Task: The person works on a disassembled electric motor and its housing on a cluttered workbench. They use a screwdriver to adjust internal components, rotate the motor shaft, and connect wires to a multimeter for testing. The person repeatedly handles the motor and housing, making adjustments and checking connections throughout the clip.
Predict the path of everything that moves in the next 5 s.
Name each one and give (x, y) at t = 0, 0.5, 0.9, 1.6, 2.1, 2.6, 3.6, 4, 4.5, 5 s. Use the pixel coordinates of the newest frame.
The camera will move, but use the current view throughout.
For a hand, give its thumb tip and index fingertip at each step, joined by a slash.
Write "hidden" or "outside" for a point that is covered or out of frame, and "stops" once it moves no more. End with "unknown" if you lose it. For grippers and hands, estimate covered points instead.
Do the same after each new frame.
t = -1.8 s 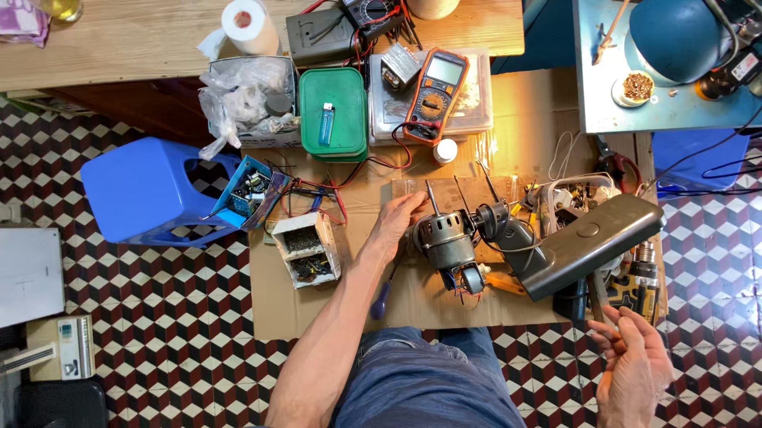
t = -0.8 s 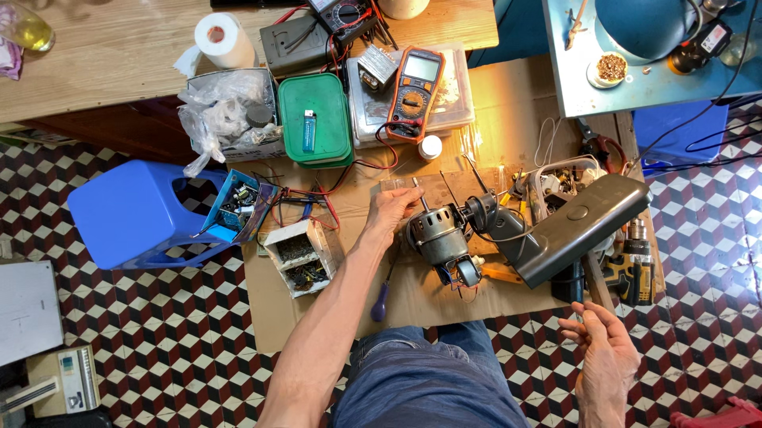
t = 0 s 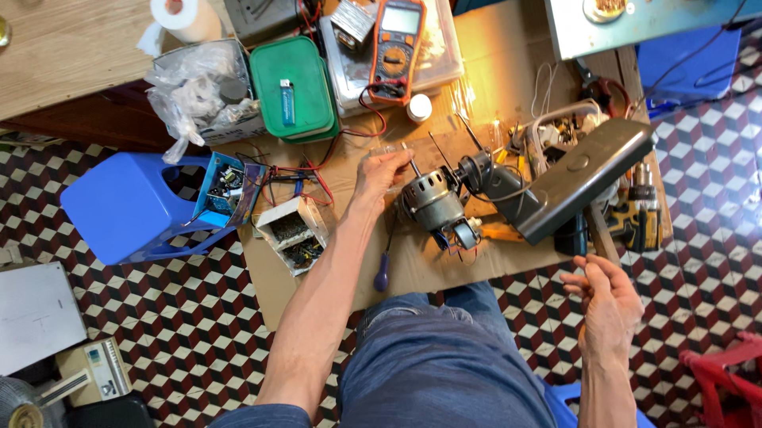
left hand: (409, 153)/(410, 158) (414, 152)/(412, 158) (412, 151)/(409, 155) (413, 152)/(411, 159) (413, 155)/(412, 164) (411, 152)/(410, 157) (405, 149)/(406, 160) (361, 173)/(362, 177) (372, 200)/(384, 203) (384, 206)/(394, 206)
right hand: (595, 265)/(588, 255) (596, 272)/(589, 262) (593, 274)/(588, 263) (590, 280)/(585, 269) (588, 282)/(583, 271) (582, 278)/(579, 267) (583, 278)/(579, 267) (579, 275)/(574, 265) (573, 259)/(568, 249) (566, 258)/(562, 248)

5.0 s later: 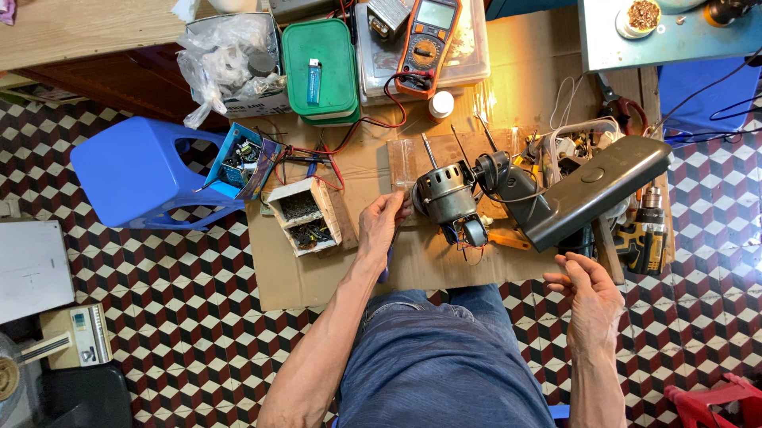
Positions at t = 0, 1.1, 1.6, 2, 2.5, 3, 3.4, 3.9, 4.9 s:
white pull cord: hidden hidden hidden hidden (629, 154) (639, 146) (639, 130) (641, 115) (647, 116)
left hand: (398, 194)/(407, 196) (462, 202)/(419, 187) (470, 195)/(411, 189) (467, 194)/(409, 191) (464, 195)/(405, 192) (465, 195)/(405, 190) (472, 194)/(414, 189) stops
right hand: (574, 264)/(570, 254) (720, 182)/(692, 184) (682, 144)/(656, 152) (684, 131)/(660, 136) (644, 123)/(620, 153) (642, 120)/(629, 132) (650, 128)/(638, 133) (656, 120)/(644, 127) (671, 112)/(660, 118)

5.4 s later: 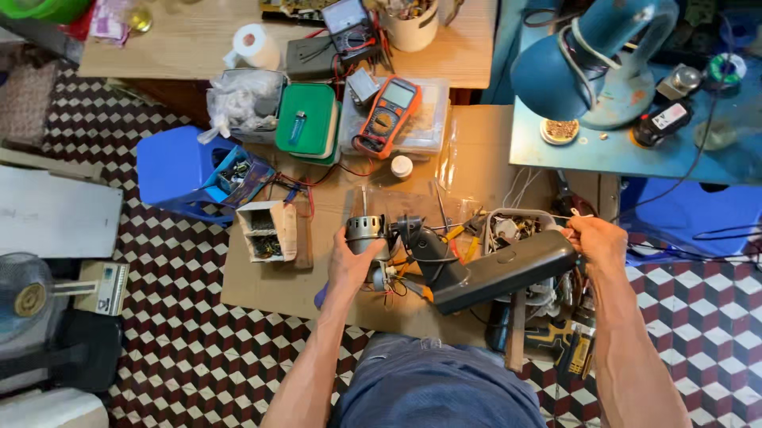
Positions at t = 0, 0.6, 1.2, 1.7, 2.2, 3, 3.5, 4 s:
right hand: (569, 217)/(565, 220) (581, 216)/(577, 217) (584, 223)/(578, 221) (573, 221)/(569, 222) (565, 226)/(566, 223) (560, 208)/(559, 212) (562, 208)/(565, 213) (595, 212)/(595, 216)

